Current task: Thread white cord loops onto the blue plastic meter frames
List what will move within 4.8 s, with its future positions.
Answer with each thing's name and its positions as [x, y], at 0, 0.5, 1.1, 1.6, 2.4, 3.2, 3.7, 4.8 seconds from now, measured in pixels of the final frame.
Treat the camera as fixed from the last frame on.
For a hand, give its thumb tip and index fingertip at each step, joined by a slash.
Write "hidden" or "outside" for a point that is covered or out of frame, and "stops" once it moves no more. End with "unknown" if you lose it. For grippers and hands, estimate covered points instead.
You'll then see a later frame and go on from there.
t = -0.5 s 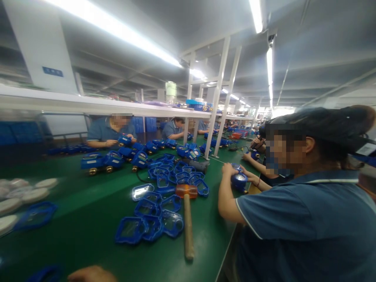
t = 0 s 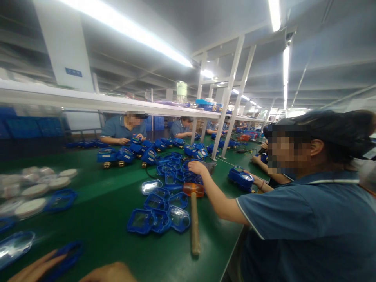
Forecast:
blue plastic meter frame: hidden [46, 279] outside outside stops
white cord loop: hidden hidden hidden hidden [123, 273] outside hidden [90, 276]

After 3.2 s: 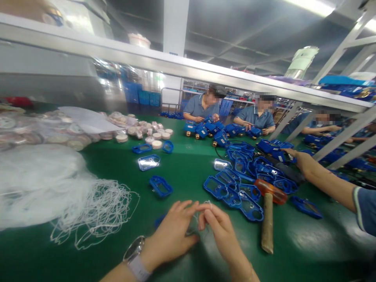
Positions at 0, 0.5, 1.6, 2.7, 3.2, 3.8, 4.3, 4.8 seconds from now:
white cord loop: [201, 219] [189, 203] [173, 263] [168, 277] [170, 278] [196, 242] [187, 254] [179, 266]
white cord loop: [203, 218] hidden [186, 199] stops
left hand: [194, 231]/[202, 213] [186, 198]/[190, 196] [156, 266]/[167, 268] [155, 252]/[154, 261] [159, 255]/[158, 265] unknown
right hand: [206, 209]/[197, 210] [268, 197]/[259, 196] outside [184, 251]/[181, 258] [177, 262]/[171, 254] [197, 234]/[185, 235] [185, 266]/[183, 259] [196, 243]/[196, 250]

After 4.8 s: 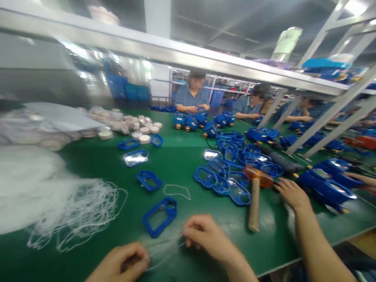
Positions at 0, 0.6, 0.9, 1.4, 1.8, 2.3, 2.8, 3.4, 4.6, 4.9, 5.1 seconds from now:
blue plastic meter frame: [160, 217] [160, 217] [160, 217] [160, 217] [160, 217] [160, 217] [160, 210] [160, 210] [159, 206] stops
white cord loop: [166, 255] [162, 208] [155, 213] [150, 218] [156, 215] [160, 207] [159, 207] [160, 208] [159, 203] stops
left hand: [148, 260]/[144, 270] [149, 206]/[153, 205] [143, 203]/[146, 205] [147, 206]/[149, 208] [144, 214]/[149, 213] [148, 202]/[146, 209] [149, 199]/[146, 204] [149, 198]/[149, 199] [147, 195]/[151, 193] stops
right hand: [182, 231]/[182, 237] [176, 198]/[177, 202] [170, 202]/[173, 201] [160, 218]/[158, 220] [172, 210]/[166, 216] [172, 196]/[174, 199] [172, 198]/[176, 203] [171, 198]/[171, 199] [170, 193]/[168, 196] [171, 197]/[169, 195] [172, 196]/[169, 192]

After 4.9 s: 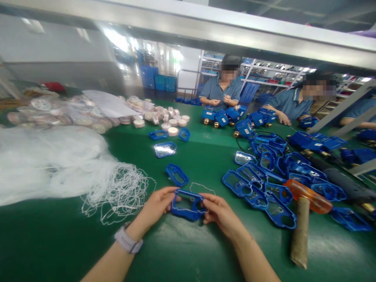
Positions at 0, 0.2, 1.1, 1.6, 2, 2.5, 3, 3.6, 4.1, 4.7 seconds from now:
blue plastic meter frame: [188, 205] [188, 203] [188, 200] [190, 196] [190, 195] [190, 195] [187, 197] [185, 197] [189, 193] [189, 192]
white cord loop: [189, 202] [188, 201] [188, 199] [190, 195] [190, 194] [190, 194] [187, 194] [186, 195] [189, 192] [189, 191]
left hand: [177, 193]/[179, 189] [175, 192]/[179, 191] [173, 192]/[178, 186] [174, 194]/[177, 182] [175, 194]/[177, 181] [178, 195]/[180, 182] [188, 211]/[190, 209] [187, 211]/[187, 213] [176, 194]/[172, 177] [183, 196]/[177, 179]
right hand: [202, 200]/[198, 196] [204, 200]/[199, 194] [204, 205]/[199, 195] [206, 201]/[201, 190] [207, 200]/[202, 188] [202, 206]/[202, 186] [196, 208]/[196, 189] [196, 207]/[194, 191] [201, 202]/[200, 187] [198, 204]/[201, 186]

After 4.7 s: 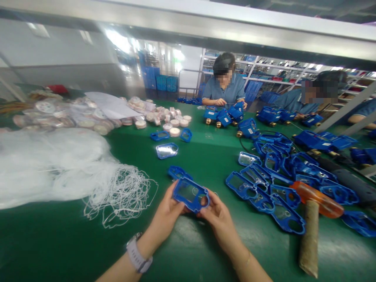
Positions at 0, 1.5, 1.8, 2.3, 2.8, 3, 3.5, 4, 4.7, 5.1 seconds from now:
blue plastic meter frame: [191, 195] [194, 198] [194, 197] [193, 198] [196, 202] [198, 204] [234, 190] [240, 181] [237, 182] [237, 182]
blue plastic meter frame: [179, 173] [179, 173] [179, 173] [179, 173] [179, 173] [179, 173] [179, 173] [181, 177] [184, 196] [184, 196]
white cord loop: [191, 194] [194, 197] [194, 196] [193, 197] [196, 202] [199, 203] hidden hidden hidden hidden
white cord loop: [214, 197] [214, 197] [214, 197] [214, 197] [214, 197] [214, 197] [214, 197] [214, 197] [217, 200] [212, 228]
left hand: [186, 200]/[179, 182] [193, 210]/[177, 180] [189, 206]/[179, 181] [183, 200]/[179, 182] [185, 202]/[183, 183] [185, 203]/[186, 185] [182, 205]/[186, 195] [179, 186]/[180, 176] [181, 188]/[188, 174] [203, 223]/[208, 200]
right hand: [201, 208]/[203, 189] [195, 213]/[201, 191] [197, 213]/[202, 191] [209, 200]/[202, 190] [214, 199]/[203, 193] [213, 197]/[202, 195] [246, 191]/[243, 185] [234, 189]/[229, 179] [226, 189]/[224, 194] [218, 206]/[219, 211]

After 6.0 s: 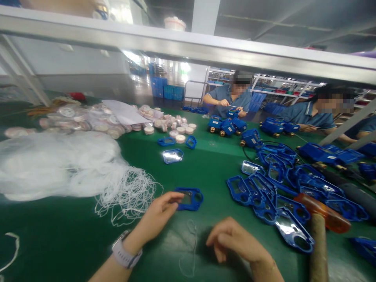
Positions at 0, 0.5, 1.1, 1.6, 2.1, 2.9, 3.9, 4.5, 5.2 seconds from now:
white cord loop: [189, 248] [189, 248] [183, 225] [188, 238] [190, 233] [184, 226] [182, 204] [185, 208] [187, 198]
left hand: [177, 203]/[184, 197] outside/[196, 271] [172, 203]/[170, 211] [176, 224]/[177, 227] [179, 225]/[177, 231] [179, 214]/[177, 220] [172, 192]/[174, 196] [177, 199]/[181, 201] [176, 191]/[175, 194]
right hand: [217, 237]/[209, 249] [206, 223]/[202, 223] [202, 233]/[202, 237] [201, 232]/[205, 244] [202, 227]/[200, 226] [199, 224]/[198, 227] [197, 202]/[194, 206] [199, 201]/[198, 206] [200, 190]/[200, 193]

